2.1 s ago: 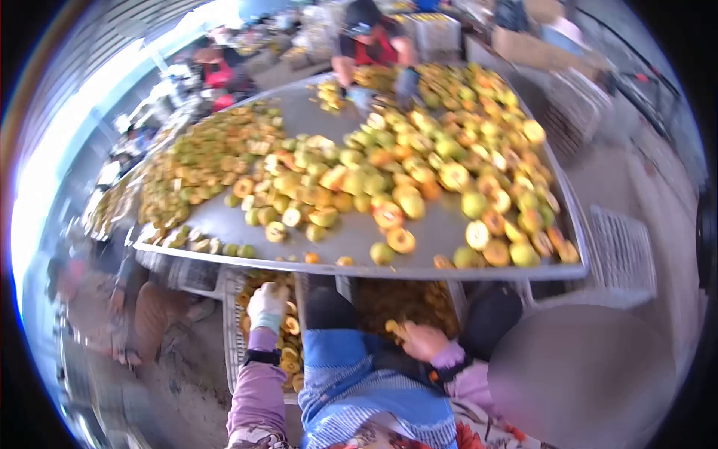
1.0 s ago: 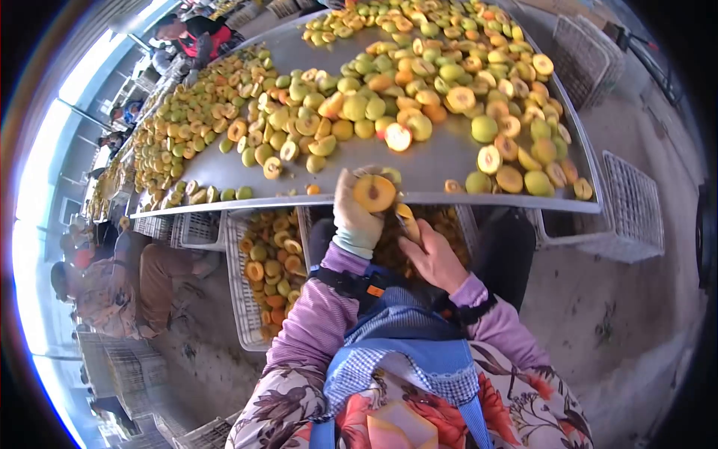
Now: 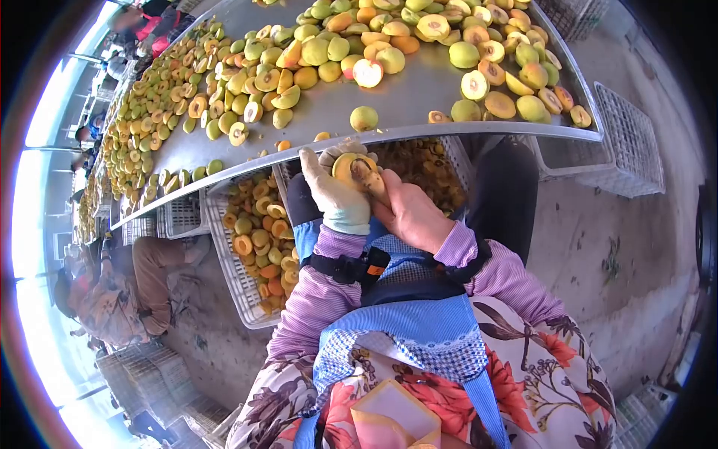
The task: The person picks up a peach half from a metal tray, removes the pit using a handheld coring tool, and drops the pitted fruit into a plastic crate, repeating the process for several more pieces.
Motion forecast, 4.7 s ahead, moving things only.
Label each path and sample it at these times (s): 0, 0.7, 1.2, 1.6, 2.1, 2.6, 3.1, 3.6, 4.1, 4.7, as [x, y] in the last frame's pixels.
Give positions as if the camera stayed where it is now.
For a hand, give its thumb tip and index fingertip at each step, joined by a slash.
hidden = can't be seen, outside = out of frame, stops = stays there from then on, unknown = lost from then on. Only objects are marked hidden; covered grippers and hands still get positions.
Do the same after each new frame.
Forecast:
wooden-handled coring tool: [376, 186] [383, 186] [378, 194] [376, 203] [373, 204] [374, 207] [365, 207] [381, 221] [405, 212] [417, 205]
orange-yellow peach half: [353, 171] [361, 177] [363, 182] [356, 187] [356, 188] [356, 191] [347, 184] [365, 198] [310, 176] hidden
left hand: [300, 152]/[353, 144] [331, 134]/[368, 155] [339, 142]/[365, 155] [323, 157]/[357, 166] [336, 155]/[359, 169] [340, 156]/[360, 171] [314, 159]/[347, 166] [350, 168]/[372, 179] [277, 168]/[300, 154] [247, 290]/[248, 290]
right hand: [374, 205]/[384, 186] [387, 206]/[381, 187] [385, 214]/[382, 194] [380, 218]/[373, 203] [373, 221]/[364, 214] [376, 231]/[367, 217] [362, 229]/[363, 225] [381, 246]/[386, 237] [402, 219]/[409, 203] [409, 213]/[413, 209]

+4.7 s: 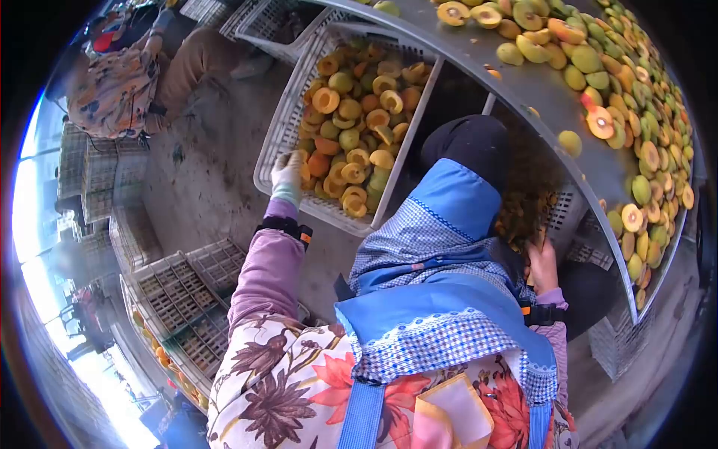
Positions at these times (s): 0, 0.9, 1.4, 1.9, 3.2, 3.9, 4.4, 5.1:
wooden-handled coring tool: [537, 242] [533, 233] [536, 225] [553, 227] [593, 230] [563, 234] [565, 241] [591, 236]
yellow peach half: [532, 48] [532, 48] [532, 48] [547, 36] [582, 207] [551, 201] [558, 209] [543, 210]
left hand: [298, 151]/[296, 151] [322, 163]/[314, 144] [360, 121]/[355, 108] [557, 70]/[546, 44] [599, 209]/[598, 201] [571, 175]/[581, 189] [577, 176]/[589, 198] [562, 185]/[571, 197]
right hand: [528, 242]/[529, 239] [522, 234]/[526, 229] [525, 230]/[537, 224] [544, 232]/[546, 231] [587, 227]/[578, 221] [549, 242]/[565, 236] [551, 248]/[569, 237] [580, 242]/[601, 231]

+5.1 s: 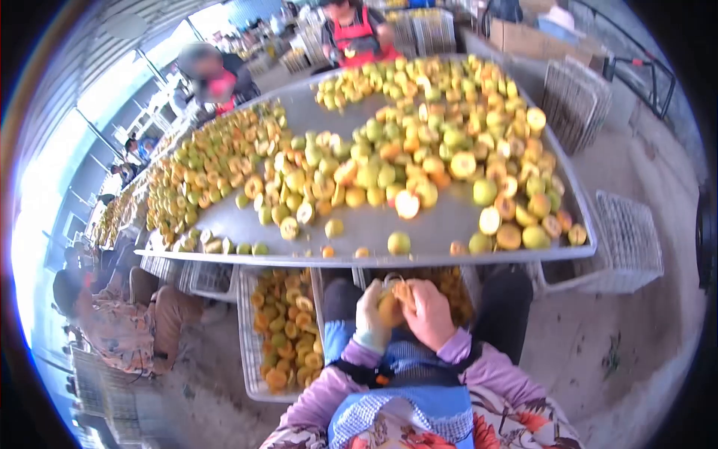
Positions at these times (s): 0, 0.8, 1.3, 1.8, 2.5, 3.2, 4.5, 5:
wooden-handled coring tool: [404, 295] [416, 311] [398, 306] [394, 307] [393, 304] [391, 296] [410, 301] [411, 304]
yellow peach half: [389, 305] [368, 283] [383, 293] [382, 294] [381, 288] [376, 274] [398, 295] [401, 294]
left hand: [375, 286]/[390, 284] [355, 274]/[364, 263] [364, 278]/[381, 271] [370, 279]/[373, 275] [370, 280]/[373, 271] [376, 275]/[373, 261] [387, 278]/[398, 273] [394, 279]/[403, 274]
right hand: [404, 305]/[404, 287] [406, 333]/[409, 311] [393, 320]/[401, 307] [394, 321]/[396, 302] [393, 320]/[399, 304] [388, 312]/[397, 296] [409, 313]/[417, 299] [411, 316]/[418, 303]

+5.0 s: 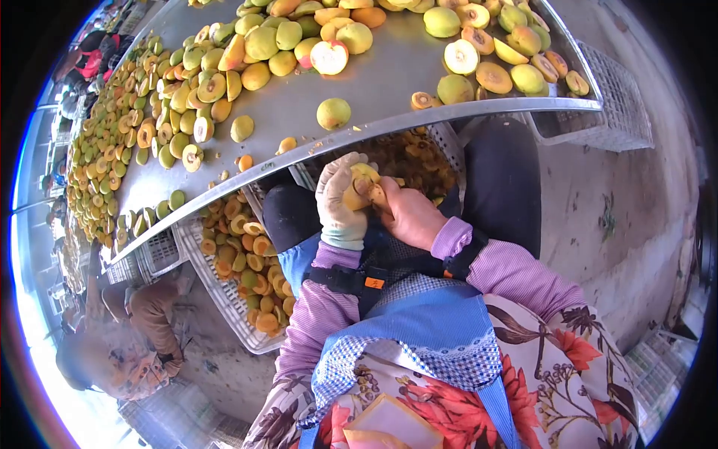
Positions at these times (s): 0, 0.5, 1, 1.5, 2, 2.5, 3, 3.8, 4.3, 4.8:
wooden-handled coring tool: [378, 196] [387, 202] [371, 199] [389, 201] [387, 209] [381, 210] [393, 222] [396, 233] [402, 220] [376, 236]
yellow peach half: [359, 185] [365, 192] [360, 183] [370, 194] [374, 196] [370, 191] [383, 195] [387, 207] [352, 196] hidden
small yellow peach slice: hidden hidden hidden hidden hidden hidden hidden hidden [384, 201] [358, 213]
left hand: [342, 172]/[353, 157] [355, 171]/[367, 162] [341, 168]/[348, 159] [361, 168]/[370, 163] [362, 172]/[364, 169] [357, 167]/[361, 167] [381, 177]/[385, 172] [372, 184]/[384, 182] [313, 178]/[335, 168] [305, 259]/[311, 234]
right hand: [384, 214]/[388, 193] [387, 221]/[379, 202] [376, 221]/[366, 200] [389, 224]/[383, 206] [386, 226]/[384, 214] [380, 223]/[377, 202] [392, 246]/[394, 241] [393, 260]/[401, 252] [394, 235]/[396, 210] [367, 258]/[367, 229]

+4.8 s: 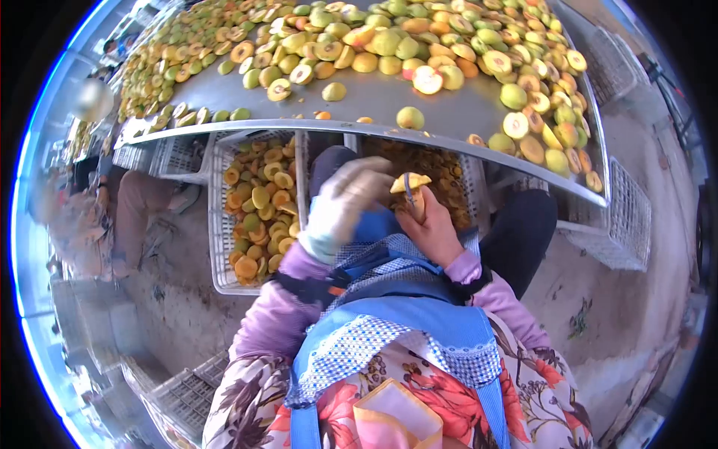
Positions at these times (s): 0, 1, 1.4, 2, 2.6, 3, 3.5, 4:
wooden-handled coring tool: [415, 204] [412, 218] [426, 214] [452, 147] [607, 238] [617, 256] [507, 211] [441, 192]
small yellow peach slice: [411, 182] [399, 217] [396, 161] hidden hidden hidden hidden hidden
red-tinged peach half: [427, 80] [427, 80] [427, 80] [427, 80] [428, 79] [430, 95] [441, 100] [393, 155]
left hand: [372, 180]/[381, 170] [399, 226]/[402, 211] [385, 173]/[384, 151] outside [436, 78]/[428, 63] [445, 96]/[435, 78] [436, 80]/[453, 79] [367, 125]/[404, 129]
right hand: [401, 217]/[410, 197] [416, 234]/[416, 225] [429, 228]/[437, 217] [444, 160]/[458, 151] [614, 296]/[619, 230] [628, 305]/[635, 264] [600, 407]/[604, 385] [431, 202]/[438, 197]

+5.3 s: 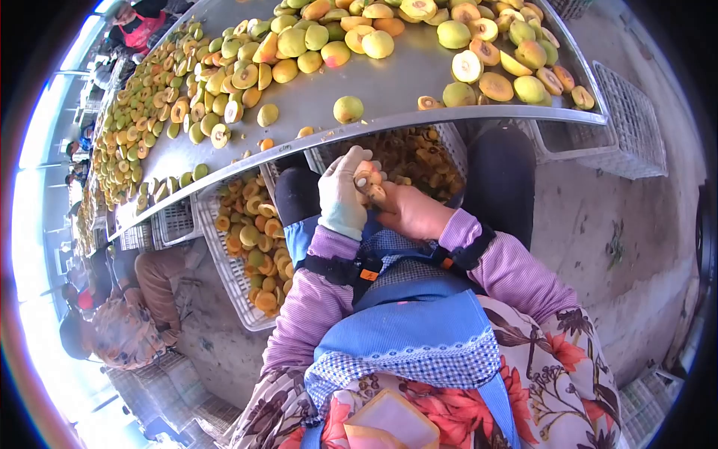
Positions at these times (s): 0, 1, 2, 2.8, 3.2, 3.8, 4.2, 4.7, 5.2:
wooden-handled coring tool: [377, 194] [386, 204] [387, 183] [373, 178] [368, 177] [363, 188] [355, 192] [354, 190] [360, 183]
red-tinged peach half: [367, 177] [380, 188] hidden hidden hidden hidden hidden hidden hidden
green-yellow peach half: [348, 110] [348, 110] [351, 101] [352, 160] [352, 156] [329, 172] [333, 180] [331, 176] [342, 165]
left hand: [357, 151]/[367, 154] [382, 175]/[386, 174] [360, 101]/[349, 90] [312, 144]/[349, 140] [324, 142]/[336, 129] [293, 160]/[329, 152] [278, 168]/[328, 159] [287, 158]/[331, 161] [303, 134]/[344, 147]
right hand: [376, 209]/[364, 191] [389, 234]/[391, 230] [403, 203]/[407, 191] [371, 200]/[379, 182] [365, 195]/[363, 169] [358, 208]/[370, 186] [359, 213]/[363, 190] [363, 212]/[360, 189] [366, 207]/[364, 181]

